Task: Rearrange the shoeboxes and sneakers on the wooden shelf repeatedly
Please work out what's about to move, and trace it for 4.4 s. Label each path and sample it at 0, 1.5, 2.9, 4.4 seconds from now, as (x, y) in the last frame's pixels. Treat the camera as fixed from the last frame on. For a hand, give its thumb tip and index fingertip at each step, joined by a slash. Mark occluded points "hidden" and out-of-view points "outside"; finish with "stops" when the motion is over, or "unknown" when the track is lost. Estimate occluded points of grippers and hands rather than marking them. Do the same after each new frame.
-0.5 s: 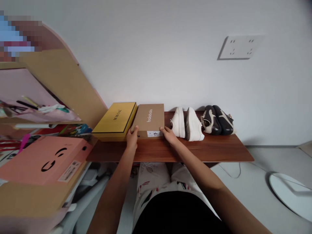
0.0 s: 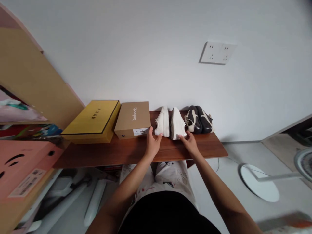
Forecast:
black and cream sneaker: (193, 120) (193, 120) (187, 115) (188, 120)
left hand: (162, 135)/(154, 128) (165, 133)/(164, 128) (197, 130)/(194, 124) (171, 154)/(173, 144)
right hand: (180, 135)/(185, 131) (171, 133)/(172, 127) (203, 130)/(205, 125) (195, 153)/(193, 147)

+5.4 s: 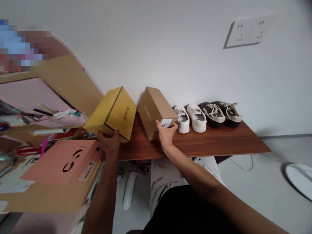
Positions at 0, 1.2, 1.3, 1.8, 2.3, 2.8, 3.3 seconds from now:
yellow shoebox: (112, 115) (124, 121) stops
black and cream sneaker: (213, 114) (213, 114) (213, 114) (213, 114) (216, 111) (222, 111) (224, 112)
black and cream sneaker: (230, 114) (230, 114) (230, 114) (230, 114) (230, 110) (236, 107) (235, 110)
left hand: (117, 130)/(108, 132) (173, 131)/(173, 125) (188, 127)/(186, 121) (179, 121)/(180, 123) (224, 127)/(224, 118) (220, 113)/(218, 115) (222, 129)/(215, 120)
right hand: (157, 121)/(171, 121) (189, 128)/(192, 120) (196, 125)/(198, 119) (209, 122)/(204, 124) (230, 118)/(235, 114) (253, 116)/(249, 116) (246, 115)/(243, 115)

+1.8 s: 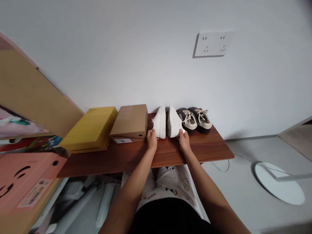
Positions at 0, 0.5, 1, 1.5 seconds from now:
black and cream sneaker: (188, 120) (189, 119) (194, 119) (195, 120)
black and cream sneaker: (201, 120) (202, 117) (208, 114) (207, 117)
left hand: (153, 128)/(155, 130) (194, 135)/(194, 126) (192, 121)/(191, 122) (192, 137)/(187, 127)
right hand: (181, 130)/(178, 131) (202, 126)/(206, 121) (221, 124)/(219, 123) (215, 123)/(214, 121)

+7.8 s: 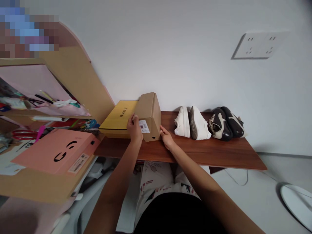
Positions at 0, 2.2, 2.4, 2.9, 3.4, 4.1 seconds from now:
brown cardboard shoebox: (148, 116) (155, 118) stops
left hand: (136, 116)/(136, 114) (144, 124)/(141, 122) (144, 124)/(140, 122) (178, 139)/(173, 129) (189, 133)/(182, 128) (185, 136)/(185, 128)
right hand: (159, 130)/(159, 125) (166, 126)/(166, 124) (166, 125)/(167, 125) (201, 135)/(203, 130) (198, 134)/(200, 132) (193, 136)/(194, 129)

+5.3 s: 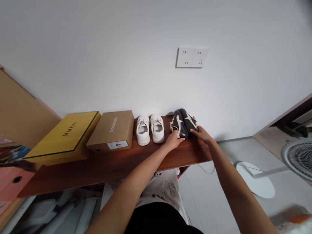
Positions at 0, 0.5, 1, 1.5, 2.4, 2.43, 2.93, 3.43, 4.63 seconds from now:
yellow shoebox: (65, 137) (65, 137) (65, 137) (65, 137) (65, 138) (64, 137) (55, 132) (69, 141) (71, 139)
brown cardboard shoebox: (112, 131) (112, 131) (112, 131) (112, 131) (113, 131) (113, 131) (115, 128) (118, 134) (116, 134)
white sneaker: (143, 130) (143, 130) (143, 130) (143, 130) (143, 130) (143, 130) (143, 130) (143, 130) (149, 127)
left hand: (183, 139)/(180, 134) (180, 138)/(179, 132) (181, 137)/(180, 132) (181, 133)/(181, 128) (51, 153)/(50, 156) (52, 152)/(50, 155) (66, 164)/(64, 165) (79, 168)/(74, 168) (145, 133)/(145, 132)
right hand: (191, 130)/(193, 131) (188, 134)/(189, 129) (186, 134)/(187, 130) (185, 129)/(186, 126) (110, 139)/(114, 142) (111, 139)/(116, 142) (108, 148)/(106, 142) (115, 157)/(113, 155) (167, 137)/(167, 136)

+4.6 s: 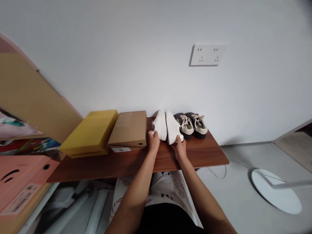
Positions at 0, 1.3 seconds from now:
left hand: (156, 131)/(155, 130) (192, 132)/(185, 124)
right hand: (178, 136)/(178, 135) (210, 130)/(211, 129)

